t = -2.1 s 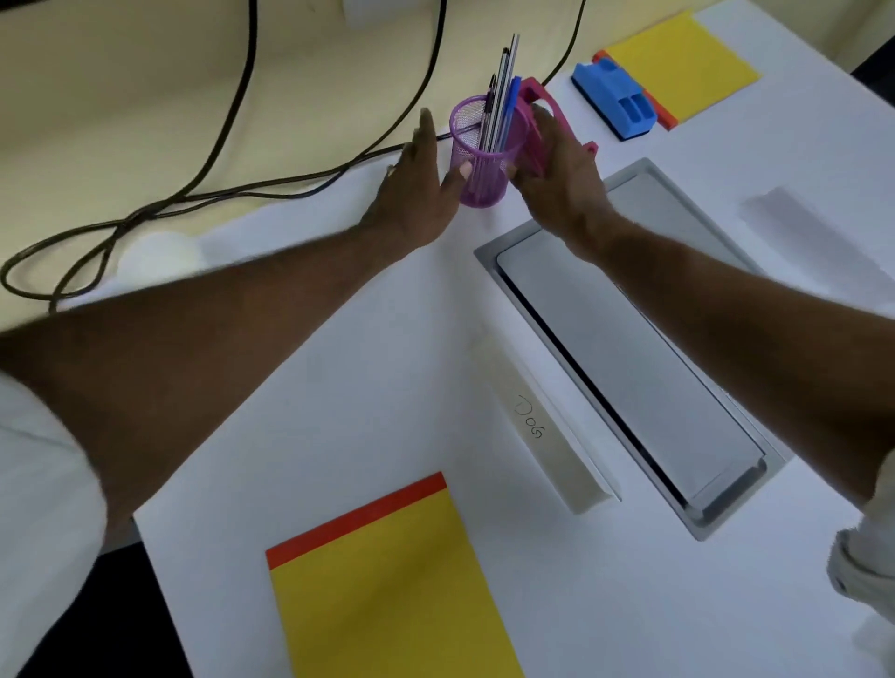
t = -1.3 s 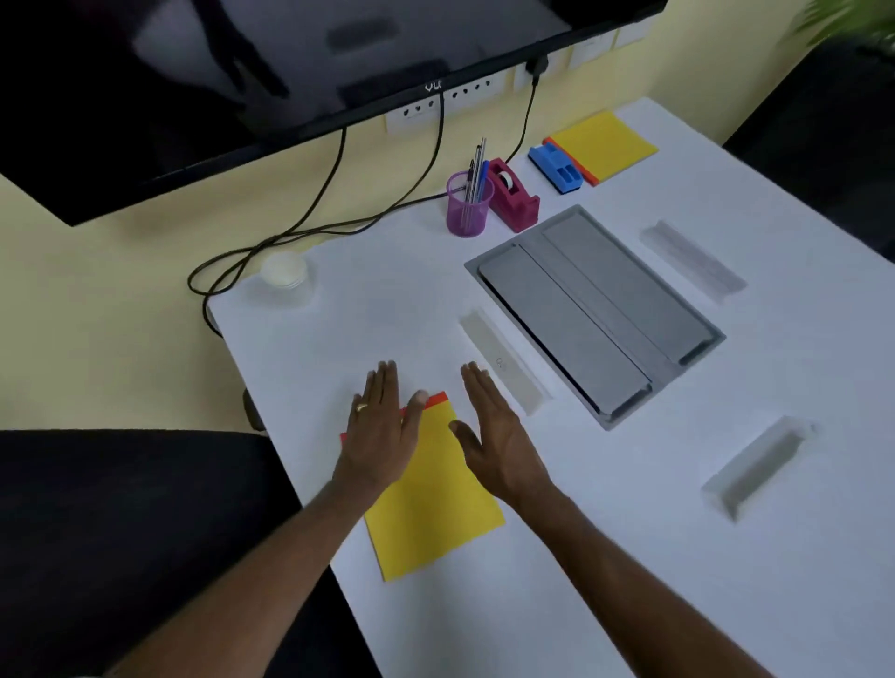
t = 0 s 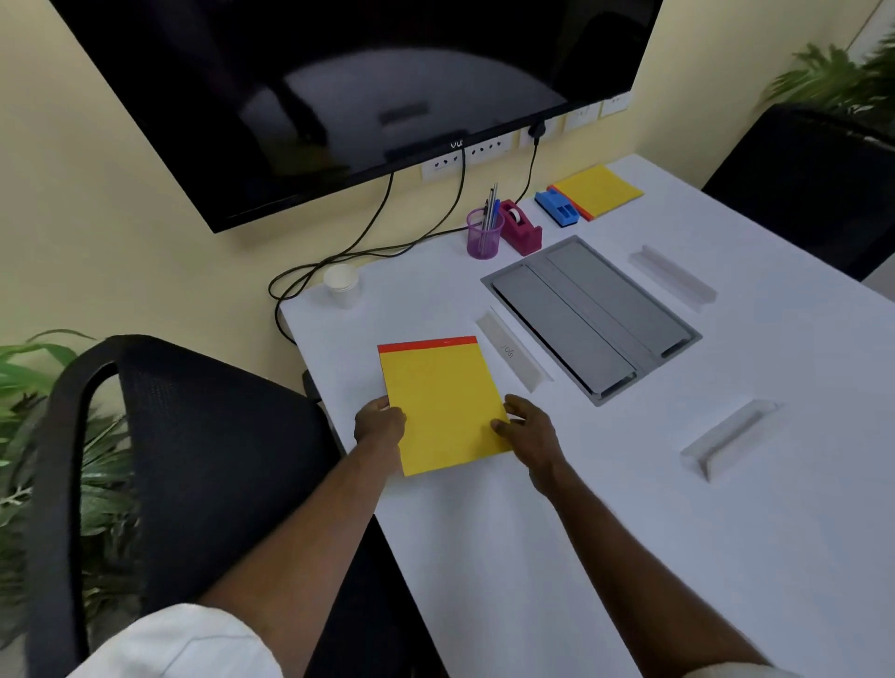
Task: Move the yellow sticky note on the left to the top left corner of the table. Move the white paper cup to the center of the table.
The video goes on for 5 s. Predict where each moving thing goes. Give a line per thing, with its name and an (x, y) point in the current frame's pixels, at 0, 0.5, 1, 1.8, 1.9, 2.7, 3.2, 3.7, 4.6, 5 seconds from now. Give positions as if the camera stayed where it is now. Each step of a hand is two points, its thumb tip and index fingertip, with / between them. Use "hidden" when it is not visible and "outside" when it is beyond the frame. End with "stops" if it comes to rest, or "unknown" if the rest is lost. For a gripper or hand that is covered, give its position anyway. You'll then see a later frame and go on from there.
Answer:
yellow notepad with red binding: (442, 403) (433, 313) (422, 288) (425, 268) stops
white paper cup: (343, 282) (343, 282) (343, 282) (343, 282) (343, 282) (343, 282) (343, 282) (340, 276) (341, 275) (339, 258)
left hand: (400, 417)/(397, 398) (371, 307)/(379, 291) (375, 301)/(367, 296) (400, 294)/(390, 280) (397, 293)/(387, 280) (422, 314)/(408, 297) (369, 274)/(370, 258) (331, 290)/(335, 286) (338, 294)/(334, 287) (337, 278)/(334, 273)
right hand: (495, 422)/(507, 397) (469, 347)/(470, 344) (452, 310)/(450, 300) (440, 294)/(441, 290) (439, 297)/(440, 292) (433, 303)/(437, 288) (387, 288)/(386, 266) (354, 286)/(344, 277) (350, 289)/(351, 286) (343, 276)/(353, 272)

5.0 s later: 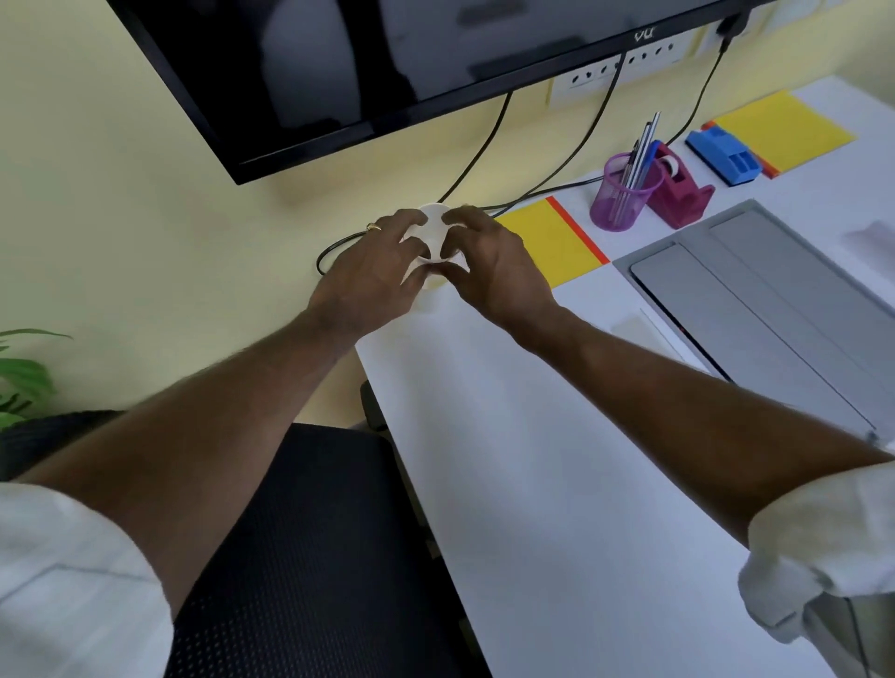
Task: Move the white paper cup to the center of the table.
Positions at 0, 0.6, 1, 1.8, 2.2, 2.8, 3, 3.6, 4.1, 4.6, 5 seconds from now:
white paper cup: (434, 233) (562, 361) (591, 424) (582, 438) stops
white paper cup: hidden (435, 283) (435, 283) (435, 283) (435, 283) (433, 271) (432, 270) (428, 251) (514, 261) (849, 516) outside
left hand: (429, 267)/(423, 255) (556, 400)/(573, 320) (568, 444)/(586, 394) (494, 382)/(486, 313) (424, 296)/(428, 265) (424, 290)/(420, 291) (430, 291)/(425, 282) (420, 277)/(421, 264) (498, 296)/(502, 281) (836, 598)/(838, 463) outside
right hand: (441, 265)/(455, 258) (560, 402)/(587, 372) (586, 464)/(623, 413) (552, 411)/(590, 348) (469, 333)/(478, 296) (454, 309)/(456, 274) (449, 303)/(457, 259) (446, 287)/(454, 239) (496, 299)/(537, 240) (854, 597)/outside outside

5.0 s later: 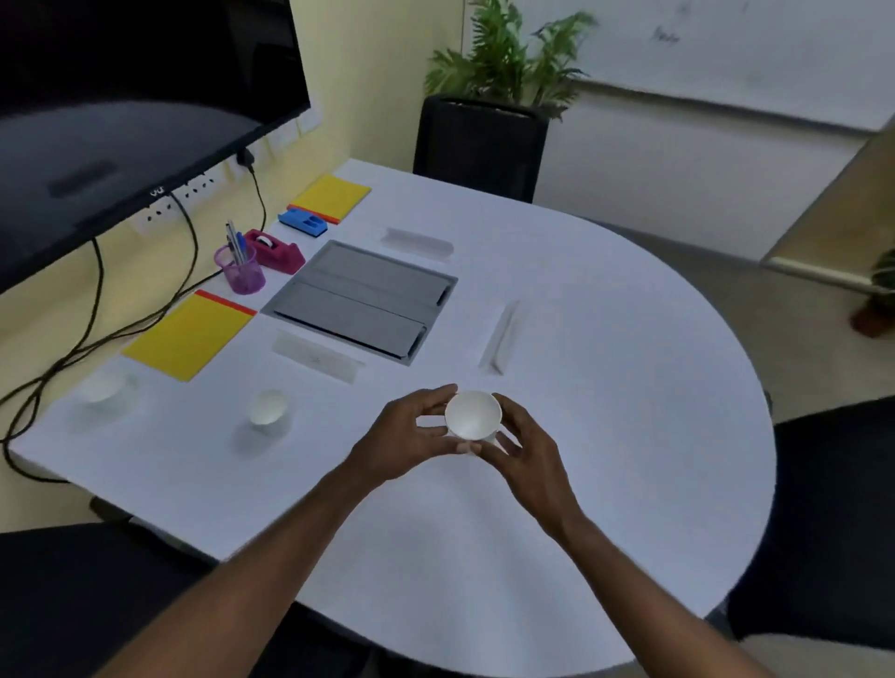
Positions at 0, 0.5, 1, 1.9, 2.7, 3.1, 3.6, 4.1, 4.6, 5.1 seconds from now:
white paper cup: (473, 417) (615, 385) (614, 357) stops
left hand: (476, 448)/(461, 389) (625, 412)/(598, 367) (621, 372)/(597, 347) (601, 379)/(584, 359) (467, 396)/(435, 363) (265, 446)/(209, 395) (36, 417)/outside outside (55, 419)/(41, 383) (102, 410)/(90, 381)
right hand: (476, 444)/(496, 399) (623, 408)/(632, 372) (626, 373)/(629, 347) (631, 392)/(647, 373) (494, 403)/(501, 362) (321, 437)/(332, 374) (110, 419)/(128, 355) (73, 411)/(98, 362) (64, 404)/(96, 366) (107, 408)/(137, 374)

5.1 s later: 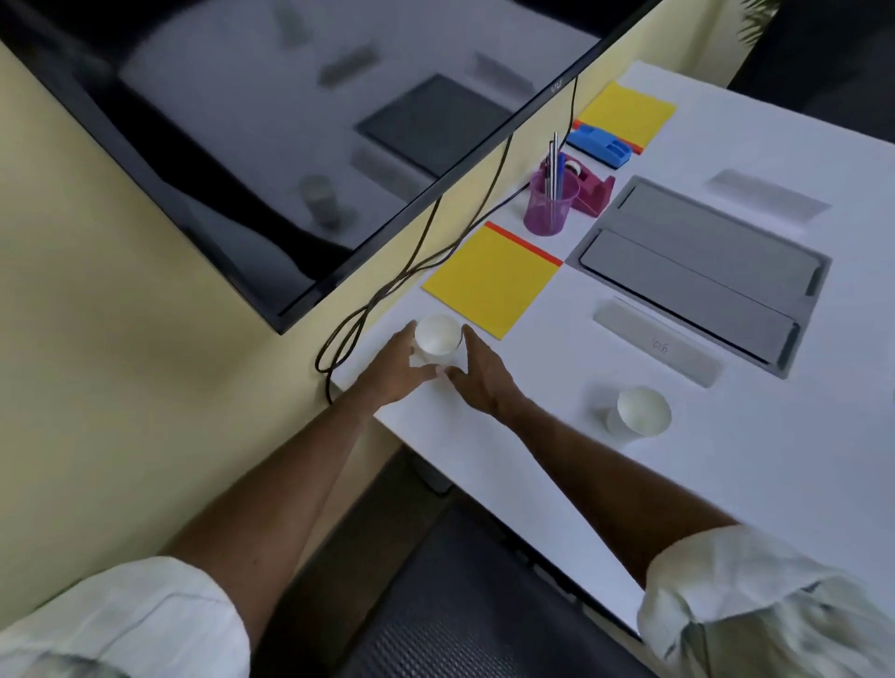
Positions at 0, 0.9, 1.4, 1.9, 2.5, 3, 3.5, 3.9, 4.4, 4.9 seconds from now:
white paper cup: (438, 340) (736, 370) hidden hidden hidden hidden hidden hidden outside outside
left hand: (443, 369)/(416, 325) (801, 457)/(752, 347) unknown
right hand: (451, 369)/(471, 328) (817, 471)/(845, 375) unknown

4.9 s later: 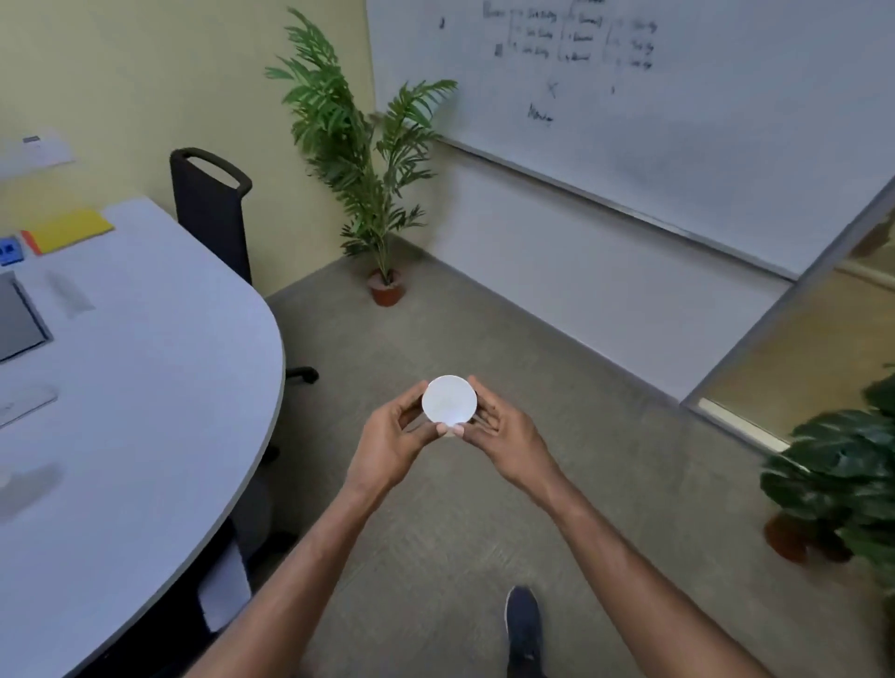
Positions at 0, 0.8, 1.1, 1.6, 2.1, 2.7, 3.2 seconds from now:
white paper cup: (449, 401) (337, 265) (270, 226) (196, 215) (139, 216) (114, 245) (118, 246)
left hand: (453, 425)/(446, 381) (342, 267)/(316, 255) (281, 230)/(251, 220) (207, 217)/(175, 217) (154, 218)/(125, 225) (128, 246)/(102, 255) (131, 241)/(100, 256)
right hand: (454, 433)/(465, 381) (351, 277)/(339, 253) (288, 239)/(274, 220) (211, 216)/(191, 208) (150, 213)/(135, 212) (114, 237)/(110, 241) (122, 234)/(122, 237)

